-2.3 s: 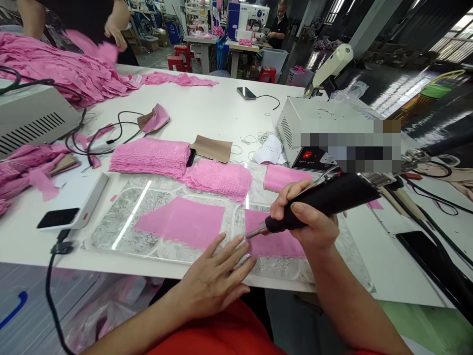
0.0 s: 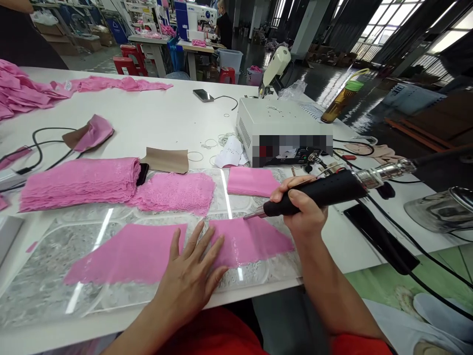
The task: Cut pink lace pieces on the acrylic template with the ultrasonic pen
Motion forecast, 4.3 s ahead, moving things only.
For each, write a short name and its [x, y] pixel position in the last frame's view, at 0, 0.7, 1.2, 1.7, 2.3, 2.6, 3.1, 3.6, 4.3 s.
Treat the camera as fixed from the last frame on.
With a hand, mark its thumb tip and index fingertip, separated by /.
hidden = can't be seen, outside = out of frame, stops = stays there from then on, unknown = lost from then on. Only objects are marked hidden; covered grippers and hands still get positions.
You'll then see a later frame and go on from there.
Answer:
black ultrasonic pen: [327, 190] [343, 189] [358, 191] [362, 201] [358, 198] [381, 211] [379, 212] [372, 209] [417, 232]
right hand: [289, 193]/[292, 189] [307, 189]/[308, 188] [323, 190]/[325, 188] [329, 200]/[328, 196] [324, 197]/[324, 193] [346, 207]/[346, 202] [343, 208]/[343, 204] [339, 207]/[341, 205] [388, 227]/[386, 222]

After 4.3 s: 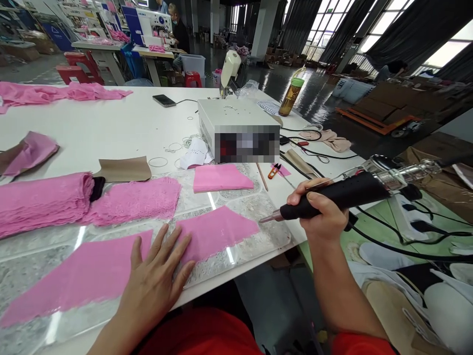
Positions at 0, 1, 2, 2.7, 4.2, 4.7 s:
black ultrasonic pen: [340, 195] [339, 196] [289, 235] stops
layered pink lace panel: [214, 232] [214, 232] [165, 237] [81, 291] outside outside
layered pink lace panel: [81, 276] [81, 276] [81, 276] [81, 276] [12, 224] hidden
left hand: [186, 260]/[192, 236] [187, 264]/[194, 243] [142, 220]/[142, 225] [26, 289]/[22, 295] outside [103, 224]/[106, 221]

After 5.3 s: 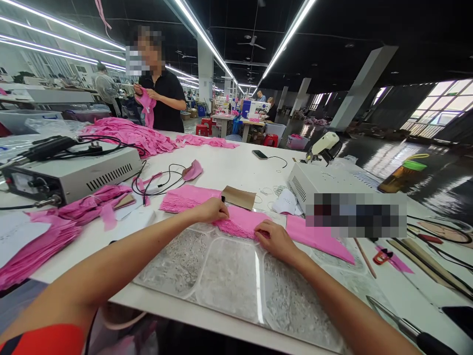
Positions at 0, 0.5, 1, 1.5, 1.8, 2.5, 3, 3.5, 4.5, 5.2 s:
thin pink lace piece: hidden hidden hidden hidden hidden [251, 226] [240, 238] [229, 273] [222, 268] [208, 251]
thin pink lace piece: hidden hidden hidden hidden hidden [251, 225] [240, 238] [227, 271] [301, 245] [319, 267]
left hand: [231, 220]/[230, 215] [236, 218]/[236, 212] [246, 223]/[242, 219] [243, 224]/[243, 218] [248, 224]/[245, 220] [245, 222]/[244, 219] [213, 238]/[220, 242] [194, 268]/[208, 263] [216, 292]/[221, 281] [281, 280]/[294, 275]
right hand: [258, 233]/[255, 236] [247, 232]/[246, 228] [251, 225]/[248, 229] [254, 222]/[252, 226] [252, 222]/[251, 227] [255, 220]/[254, 223] [267, 260]/[260, 262] [240, 244]/[236, 240] [326, 248]/[327, 246] [363, 297]/[352, 282]

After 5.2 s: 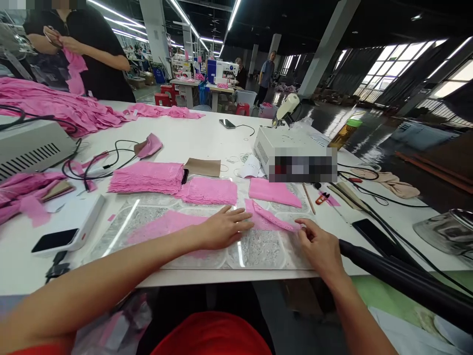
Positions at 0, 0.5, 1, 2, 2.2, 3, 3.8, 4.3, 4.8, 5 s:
thin pink lace piece: [166, 227] [166, 227] [166, 227] [166, 227] [166, 227] [166, 227] [190, 237] [181, 237] [192, 233] [192, 233]
thin pink lace piece: [270, 217] [264, 225] [260, 220] [272, 225] [260, 225] [266, 225] [265, 230] stops
left hand: [240, 234]/[251, 228] [241, 242]/[244, 243] [263, 243]/[274, 244] [249, 228]/[255, 232] [237, 228]/[243, 232] [226, 241]/[237, 245] [180, 246]/[189, 242] [152, 255]/[167, 250] [184, 220]/[190, 221] [239, 192]/[239, 193]
right hand: [301, 230]/[295, 222] [303, 236]/[296, 234] [278, 238]/[279, 244] [308, 249]/[306, 255] [278, 240]/[275, 245] [242, 239]/[244, 245] [215, 238]/[204, 235] [217, 252]/[206, 246] [268, 194]/[265, 193] [270, 193]/[269, 194]

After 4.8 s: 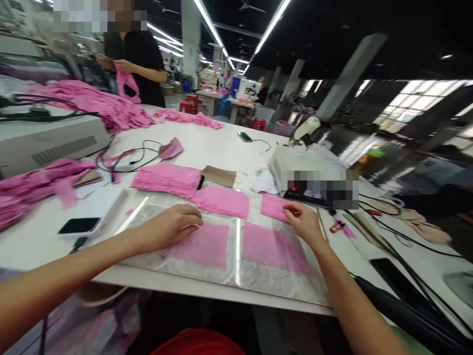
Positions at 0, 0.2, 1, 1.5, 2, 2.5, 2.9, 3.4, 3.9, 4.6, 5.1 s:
pink mesh piece: hidden hidden [275, 208] [276, 210] [276, 243] [274, 248] [274, 248] [274, 248] [274, 245] [262, 235] [260, 234]
pink mesh piece: hidden hidden [279, 206] [280, 208] [280, 242] [277, 247] [278, 248] [277, 248] [280, 245] [269, 235] [269, 233]
left hand: [201, 225]/[205, 227] [255, 205]/[255, 207] [276, 205]/[274, 201] [280, 201]/[277, 198] [255, 244]/[253, 251] [251, 251]/[251, 260] [251, 250]/[251, 258] [248, 255]/[248, 261] [256, 249]/[255, 256] [304, 261]/[302, 267] [305, 260]/[303, 266]
right hand: [285, 212]/[281, 212] [285, 211]/[284, 213] [289, 210]/[284, 215] [296, 214]/[291, 213] [305, 259]/[300, 260] [304, 275]/[298, 265] [304, 275]/[298, 265] [305, 276]/[298, 266] [324, 275]/[314, 265] [328, 277]/[319, 269] [330, 278]/[321, 270]

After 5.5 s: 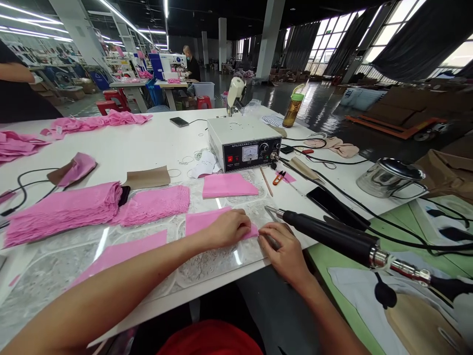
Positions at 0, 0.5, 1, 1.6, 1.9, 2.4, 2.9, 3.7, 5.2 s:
pink mesh piece: [208, 222] [208, 221] [208, 221] [219, 234] stops
pink mesh piece: [208, 221] [208, 220] [208, 220] [181, 229] [187, 273] [195, 267] [151, 267] [108, 269] [130, 274]
left hand: [245, 228]/[246, 235] [246, 228]/[243, 236] [245, 226]/[244, 232] [157, 214]/[157, 222] [107, 258]/[113, 264] [187, 312]/[192, 303] [114, 264]/[121, 267] [51, 284]/[64, 282] [108, 306]/[128, 275]
right hand: [262, 235]/[258, 234] [259, 232]/[257, 236] [261, 233]/[258, 237] [262, 241]/[260, 236] [213, 260]/[208, 256] [210, 254]/[204, 252] [193, 266]/[187, 258] [157, 260]/[151, 264] [164, 261]/[162, 265]

